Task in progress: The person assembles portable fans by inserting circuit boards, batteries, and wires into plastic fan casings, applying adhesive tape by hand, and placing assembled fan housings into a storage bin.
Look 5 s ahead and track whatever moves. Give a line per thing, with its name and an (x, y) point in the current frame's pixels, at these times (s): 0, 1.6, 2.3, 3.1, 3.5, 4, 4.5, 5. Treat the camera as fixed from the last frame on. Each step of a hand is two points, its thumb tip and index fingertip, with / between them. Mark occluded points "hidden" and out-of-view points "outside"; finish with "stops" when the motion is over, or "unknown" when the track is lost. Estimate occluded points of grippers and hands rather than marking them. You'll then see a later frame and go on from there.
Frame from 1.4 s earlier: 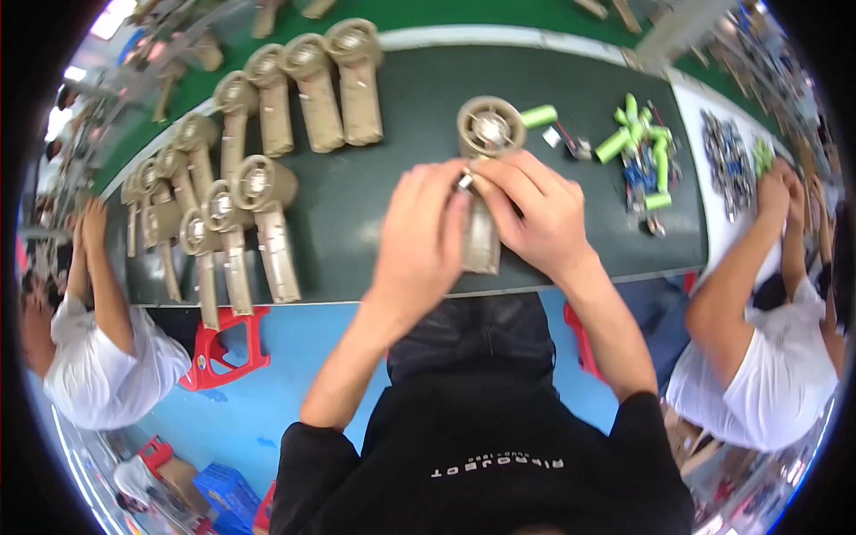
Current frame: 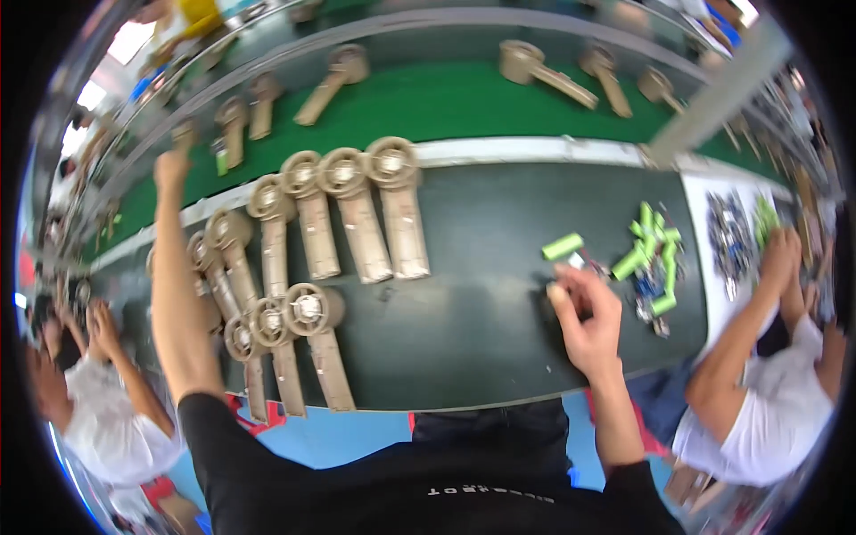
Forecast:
beige fan casing: (182, 138) (524, 320) (531, 329) (524, 329) (517, 337) (511, 329) (257, 107) (226, 132)
circuit board with green battery: (571, 254) (518, 299) (473, 308) (494, 314) (496, 324) (500, 318) (238, 108) (212, 153)
left hand: (184, 159)/(184, 154) (513, 321)/(517, 302) (476, 310)/(478, 273) (490, 314)/(492, 277) (491, 320)/(498, 283) (505, 323)/(476, 270) (262, 104)/(245, 85) (219, 139)/(207, 129)
right hand: (556, 293)/(560, 272) (531, 305)/(524, 288) (511, 295)/(511, 286) (512, 298)/(513, 289) (512, 303)/(511, 296) (546, 282)/(549, 252) (543, 276)/(553, 237) (549, 284)/(556, 248)

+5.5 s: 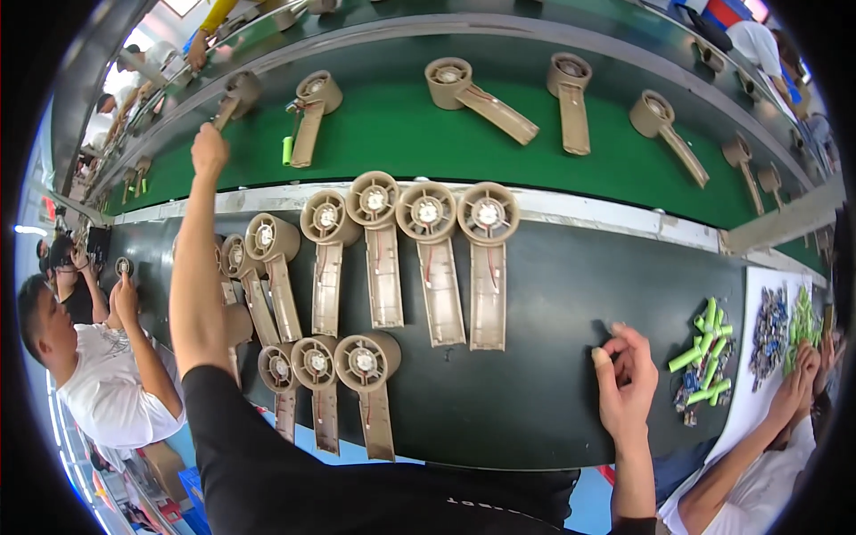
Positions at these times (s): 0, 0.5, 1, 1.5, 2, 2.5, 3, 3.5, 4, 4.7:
beige fan casing: (230, 104) (472, 440) (451, 421) (442, 415) stops
beige fan casing: (245, 91) (439, 393) (410, 411) (404, 399) stops
beige fan casing: (475, 96) (475, 96) (475, 96) (419, 86) (544, 308) (595, 412) (595, 412) (595, 412) (597, 420) (596, 421)
circuit board with green battery: hidden hidden hidden hidden (690, 348) (709, 371) (554, 443) (576, 414) (565, 403) (571, 403)
left hand: (219, 135)/(210, 135) (387, 443)/(377, 426) (449, 448)/(399, 435) (421, 58)/(380, 54) (556, 242)/(541, 151) (614, 395)/(646, 359) (577, 437)/(581, 430) (568, 416)/(577, 410) (556, 410)/(565, 388) (558, 410)/(580, 390)
right hand: (598, 354)/(614, 327) (584, 350)/(588, 321) (472, 403)/(495, 349) (569, 412)/(586, 368) (700, 365)/(712, 350) (726, 406)/(753, 354) (623, 420)/(620, 398) (586, 410)/(581, 397) (587, 404)/(588, 400) (586, 401)/(592, 398)

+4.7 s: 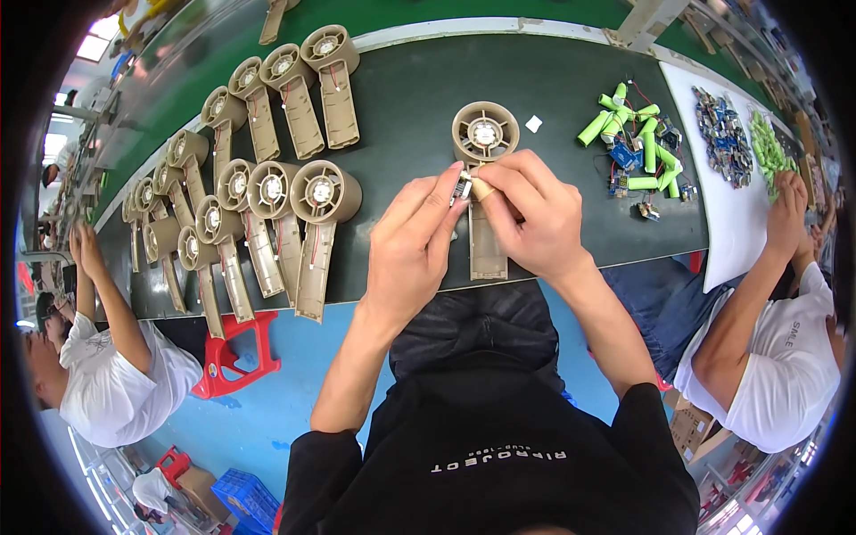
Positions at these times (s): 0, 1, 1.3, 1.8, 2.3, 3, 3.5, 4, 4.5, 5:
beige fan casing: (486, 185) (182, 41) (183, 56) (183, 56) (183, 56) (183, 56) (183, 56) (183, 56) (183, 56) hidden
circuit board with green battery: (461, 189) (137, 46) (149, 118) (149, 118) (149, 118) (149, 118) (149, 118) (149, 118) (149, 118) hidden
beige fan casing: (276, 17) (276, 17) (276, 17) (228, 3) (436, 140) (484, 133) (460, 158) (463, 166) (482, 177) (477, 183)
circuit board with green battery: hidden hidden hidden hidden (620, 158) (544, 221) (408, 213) (423, 176) (452, 178) (464, 182)
left hand: (452, 204)/(460, 164) (202, 56)/(187, 50) (204, 69)/(189, 59) (223, 32)/(218, 15) (439, 217)/(427, 148) (520, 240)/(559, 191) (430, 200)/(429, 172) (450, 166)/(454, 171) (450, 189)/(451, 159) (452, 194)/(462, 159)
right hand: (481, 184)/(482, 174) (526, 168)/(535, 130) (519, 181)/(525, 143) (596, 151)/(598, 132) (625, 157)/(637, 161) (584, 184)/(561, 193) (480, 176)/(467, 163) (479, 175)/(471, 158) (484, 176)/(488, 172) (484, 180)/(483, 182)

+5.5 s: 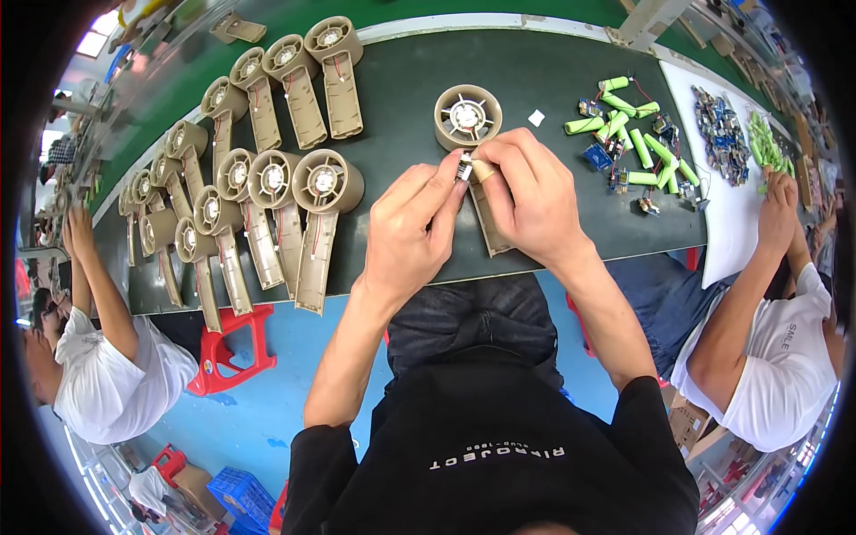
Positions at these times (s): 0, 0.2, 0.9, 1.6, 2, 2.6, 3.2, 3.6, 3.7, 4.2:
beige fan casing: (479, 163) (480, 162) (476, 157) (224, 10) (209, 35) stops
circuit board with green battery: (464, 169) (466, 171) (449, 175) (205, 7) (197, 63) stops
beige fan casing: (241, 27) (241, 27) (241, 27) (241, 27) (180, 51) outside (473, 159) stops
circuit board with green battery: hidden hidden hidden hidden hidden (645, 145) (679, 139) (542, 165) (464, 184) (451, 182)
left hand: (457, 188)/(460, 155) (457, 191)/(462, 157) (474, 192)/(454, 151) (251, 22)/(233, 15) (205, 64)/(195, 79) (252, 130)/(246, 80) (468, 205)/(449, 164) (553, 200)/(568, 157) (482, 181)/(479, 157) (463, 173)/(460, 157)
right hand: (486, 166)/(486, 156) (485, 167)/(485, 159) (489, 159)/(487, 141) (519, 162)/(530, 126) (521, 165)/(529, 129) (631, 147)/(632, 134) (660, 140)/(684, 118) (583, 214)/(614, 125) (583, 187)/(584, 127) (490, 183)/(485, 158)

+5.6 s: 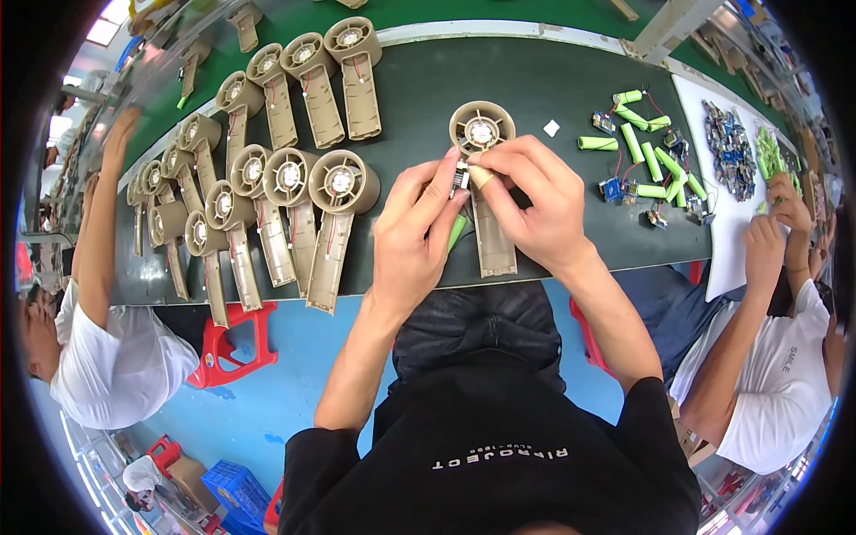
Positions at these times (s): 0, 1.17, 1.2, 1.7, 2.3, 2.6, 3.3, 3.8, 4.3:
beige fan casing: (488, 183) (495, 184) (494, 181) (190, 54) hidden hidden (158, 90) stops
circuit board with green battery: (459, 185) (466, 189) (465, 186) (156, 67) hidden hidden (151, 119) stops
beige fan casing: (246, 25) (246, 25) (246, 25) (246, 25) (246, 25) (193, 18) (486, 146) (488, 165) (477, 166)
circuit board with green battery: hidden hidden hidden hidden hidden hidden (697, 128) (446, 244) (450, 184)
left hand: (459, 195)/(460, 150) (467, 203)/(466, 153) (468, 205)/(463, 153) (194, 68)/(168, 48) (209, 49)/(194, 45) (188, 59)/(182, 55) (488, 228)/(479, 166) (457, 232)/(453, 212) (457, 191)/(457, 179)
right hand: (484, 173)/(482, 161) (498, 173)/(496, 152) (506, 169)/(508, 142) (547, 175)/(554, 142) (529, 192)/(541, 162) (543, 182)/(550, 156) (689, 129)/(700, 115) (519, 223)/(512, 177) (489, 181)/(476, 164)

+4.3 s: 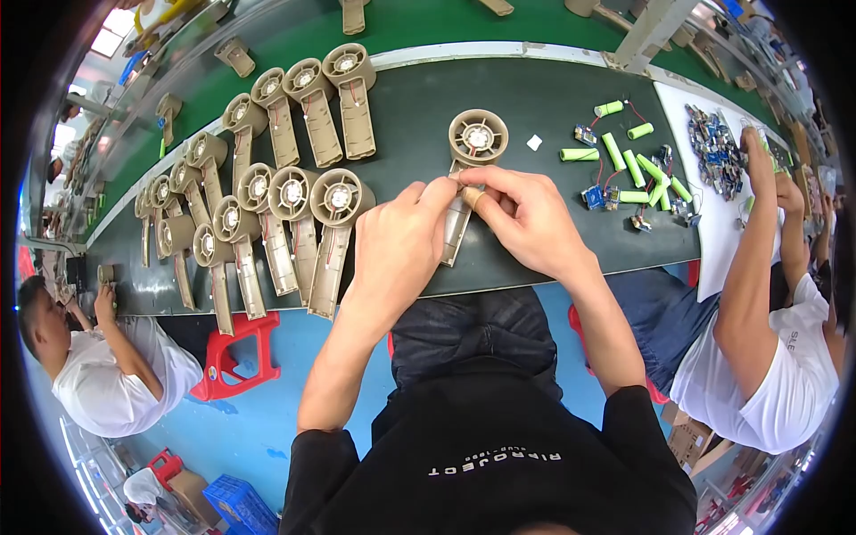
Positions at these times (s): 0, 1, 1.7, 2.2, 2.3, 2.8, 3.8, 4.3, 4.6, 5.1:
beige fan casing: (465, 181) (481, 198) (481, 200) (481, 200) (481, 201) (475, 198) (464, 202) (461, 202) (459, 202) (202, 60)
circuit board with green battery: (441, 198) (433, 210) (444, 206) (459, 203) (460, 204) (457, 203) (457, 206) (462, 207) (444, 208) (187, 63)
left hand: (447, 204)/(447, 193) (445, 208)/(446, 161) (448, 215)/(444, 184) (455, 213)/(459, 185) (455, 214)/(460, 186) (454, 212)/(458, 184) (447, 213)/(460, 185) (448, 215)/(464, 188) (454, 223)/(450, 178) (192, 72)/(184, 61)
right hand: (477, 194)/(465, 179) (474, 207)/(470, 206) (475, 204)/(474, 193) stops

